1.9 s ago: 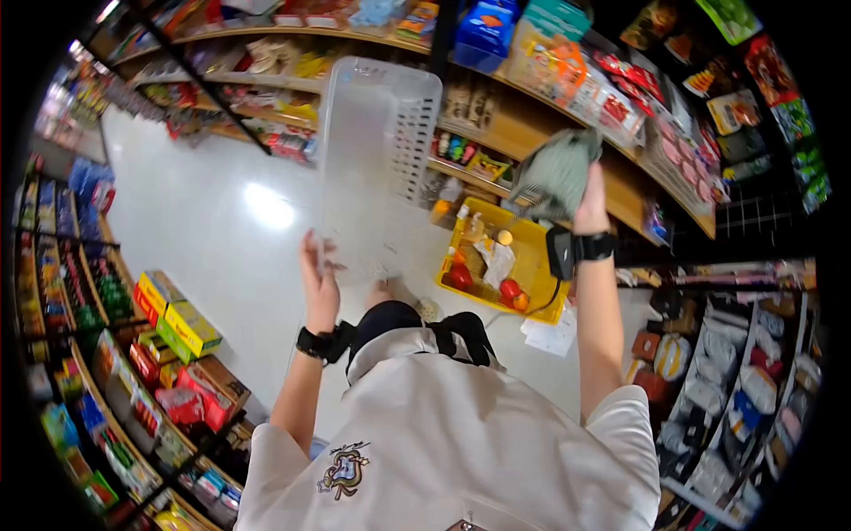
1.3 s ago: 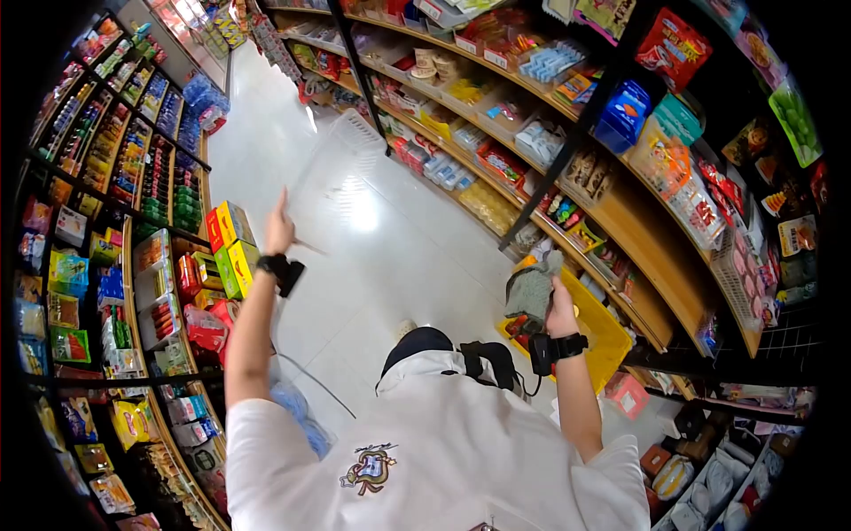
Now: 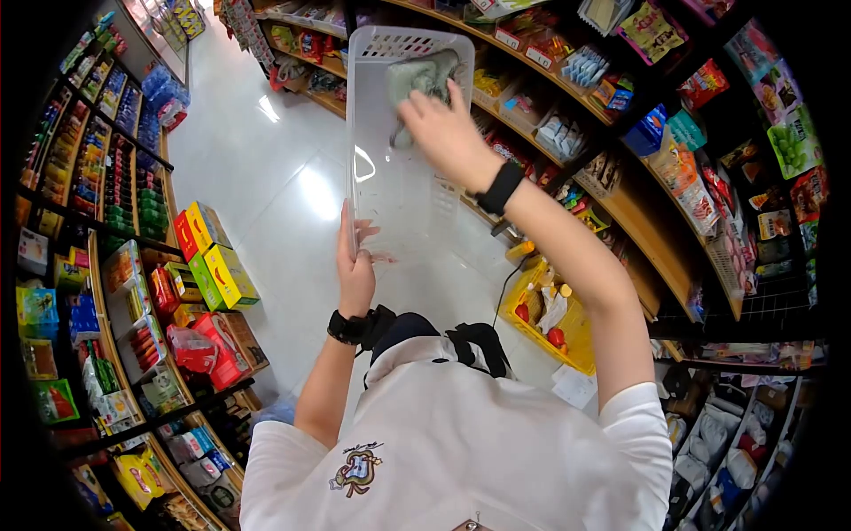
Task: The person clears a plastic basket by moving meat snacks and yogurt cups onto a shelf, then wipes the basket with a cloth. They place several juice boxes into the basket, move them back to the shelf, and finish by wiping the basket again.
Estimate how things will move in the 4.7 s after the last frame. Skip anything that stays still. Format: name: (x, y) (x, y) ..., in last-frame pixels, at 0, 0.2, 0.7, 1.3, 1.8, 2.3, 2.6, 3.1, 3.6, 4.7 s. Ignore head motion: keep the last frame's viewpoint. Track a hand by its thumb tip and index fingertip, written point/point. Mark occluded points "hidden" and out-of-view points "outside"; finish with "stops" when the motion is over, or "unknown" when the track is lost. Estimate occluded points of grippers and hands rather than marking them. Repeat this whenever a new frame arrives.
clear plastic basket: (407, 146) (403, 142) (407, 92) (442, 34) (511, 24) (455, 12) outside outside (526, 22) (618, 102)
gray-green cloth: (418, 85) (405, 111) (425, 151) (480, 75) (526, 50) (484, 51) (456, 30) (441, 20) (507, 36) (615, 105)
left hand: (365, 254)/(345, 206) (364, 255)/(332, 201) (387, 214)/(346, 167) (461, 143)/(421, 98) (491, 140)/(481, 86) (458, 104)/(432, 71) (432, 74)/(412, 41) (407, 65)/(407, 25) (441, 66)/(457, 32) (531, 129)/(556, 93)
right hand: (424, 130)/(414, 115) (413, 170)/(405, 158) (449, 202)/(439, 193) (500, 114)/(494, 76) (532, 85)/(533, 36) (498, 83)/(490, 45) (467, 65)/(463, 19) (454, 45)/(460, 4) (493, 61)/(514, 29) (607, 129)/(627, 95)

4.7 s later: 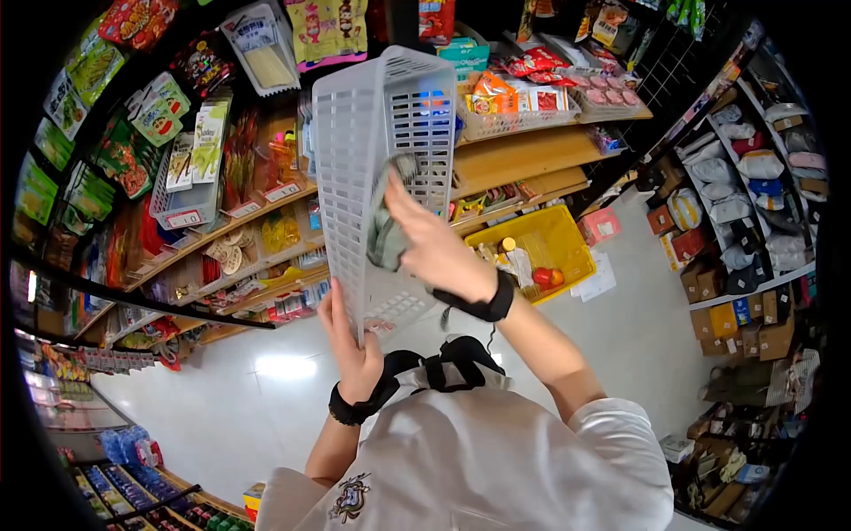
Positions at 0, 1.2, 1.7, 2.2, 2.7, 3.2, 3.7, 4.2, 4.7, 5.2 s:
clear plastic basket: (386, 186) (440, 188) (389, 189) (367, 186) (450, 185) (537, 196) (556, 176) (411, 186) (273, 257) (242, 277)
gray-green cloth: (390, 212) (439, 276) (377, 254) (356, 266) (421, 267) (499, 281) (519, 256) (400, 281) (288, 341) (253, 373)
left hand: (363, 338)/(335, 283) (418, 294)/(399, 269) (352, 303)/(350, 271) (323, 313)/(330, 280) (397, 301)/(388, 265) (487, 283)/(479, 246) (504, 273)/(500, 239) (382, 311)/(364, 270) (276, 362)/(261, 330) (221, 381)/(228, 342)
right hand: (412, 248)/(386, 180) (472, 309)/(440, 283) (412, 284)/(372, 261) (395, 280)/(353, 251) (458, 291)/(420, 257) (522, 307)/(497, 281) (531, 302)/(518, 259) (417, 330)/(388, 288) (315, 369)/(279, 338) (280, 404)/(246, 371)

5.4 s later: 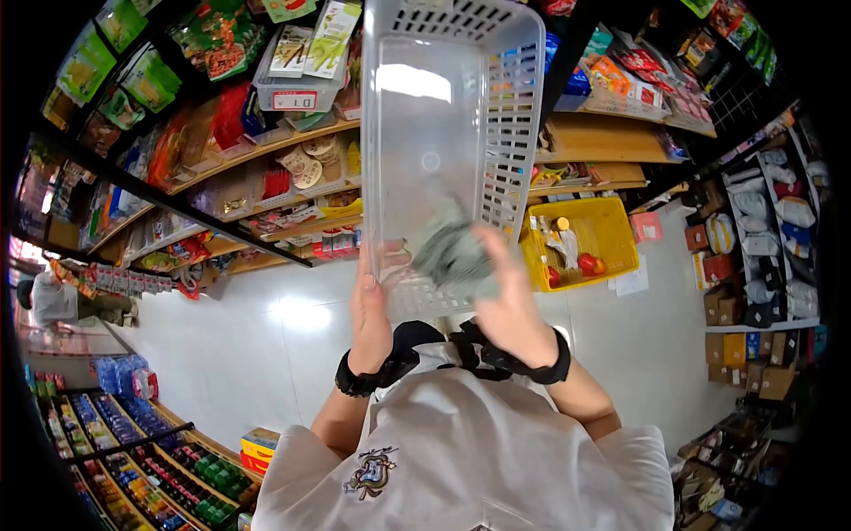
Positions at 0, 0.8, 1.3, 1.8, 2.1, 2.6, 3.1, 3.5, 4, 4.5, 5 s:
clear plastic basket: (444, 149) (534, 138) (580, 125) (415, 242) (331, 361) (333, 313) (241, 279) (244, 305) (166, 312) (175, 298) (280, 230)
gray-green cloth: (453, 252) (620, 237) (675, 263) (689, 250) (559, 249) (519, 289) (305, 369) (264, 388) (222, 355) (421, 334) (431, 224)
left hand: (365, 278)/(370, 230) (456, 260)/(452, 204) (510, 267)/(529, 229) (424, 407)/(397, 397) (389, 473)/(352, 471) (344, 433)/(304, 418) (283, 396)/(247, 394) (240, 389)/(218, 399) (246, 408)/(212, 423) (194, 396)/(205, 353) (274, 355)/(261, 306)
right hand: (472, 292)/(470, 224) (630, 283)/(641, 231) (692, 279)/(690, 252) (676, 262)/(670, 231) (579, 236)/(563, 232) (538, 276)/(524, 267) (293, 392)/(262, 375) (246, 392)/(215, 367) (224, 380)/(192, 347) (425, 308)/(413, 298) (441, 233)/(462, 180)

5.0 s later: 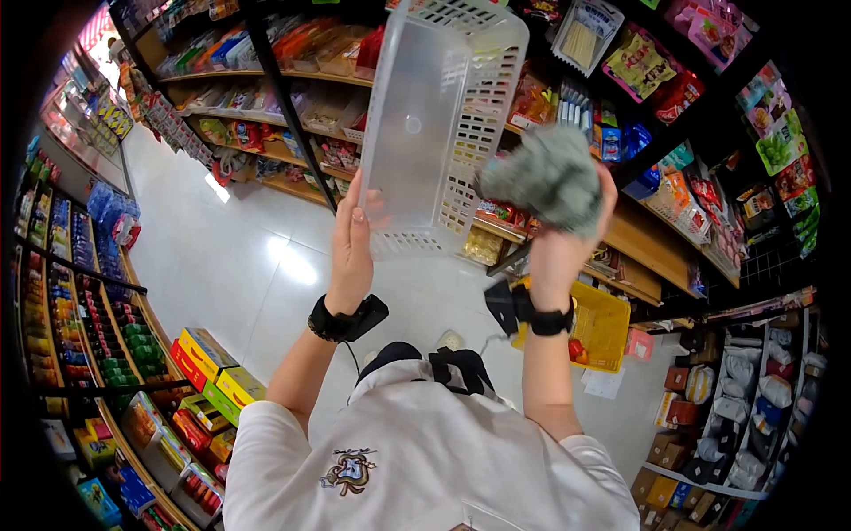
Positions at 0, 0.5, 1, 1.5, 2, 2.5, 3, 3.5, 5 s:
clear plastic basket: (432, 126) (501, 122) (563, 128) (559, 134) (523, 98) (486, 84) (490, 81) (464, 67) (633, 145)
gray-green cloth: (548, 179) (487, 216) (551, 196) (515, 204) (466, 156) (425, 128) (417, 97) (424, 142) (587, 225)
left hand: (359, 210)/(360, 175) (422, 209)/(423, 183) (495, 218)/(480, 183) (483, 225)/(473, 186) (424, 174)/(429, 144) (366, 149)/(388, 127) (331, 154)/(359, 125) (346, 122)/(378, 102) (550, 235)/(534, 179)
right hand: (551, 188)/(581, 163) (505, 242)/(495, 203) (549, 226)/(555, 181) (515, 249)/(514, 188) (461, 204)/(460, 139) (427, 177)/(422, 112) (407, 144)/(408, 74) (421, 176)/(429, 123) (563, 254)/(590, 209)

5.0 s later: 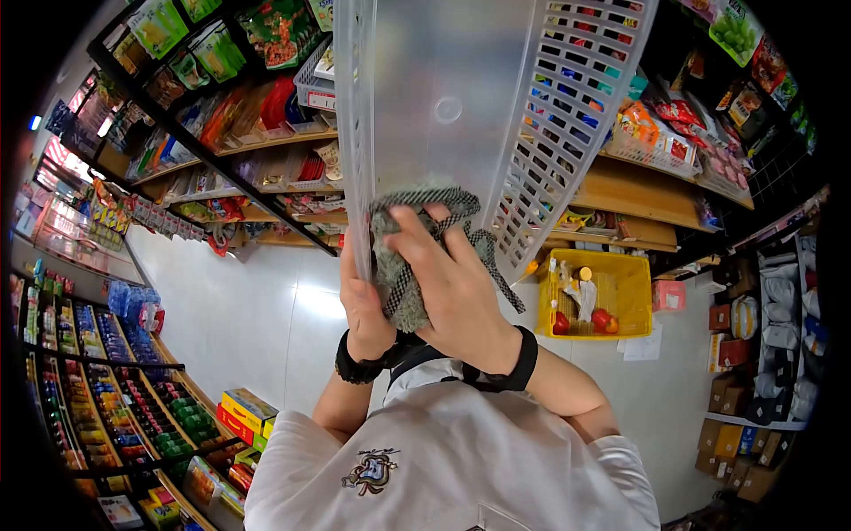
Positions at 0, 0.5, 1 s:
clear plastic basket: (472, 113) (436, 100) (305, 100)
gray-green cloth: (419, 250) (378, 226) (272, 211)
left hand: (351, 287)/(362, 213) (318, 272)/(340, 204) (222, 237)/(258, 189)
right hand: (409, 289)/(398, 237) (370, 267)/(358, 210) (274, 245)/(254, 202)

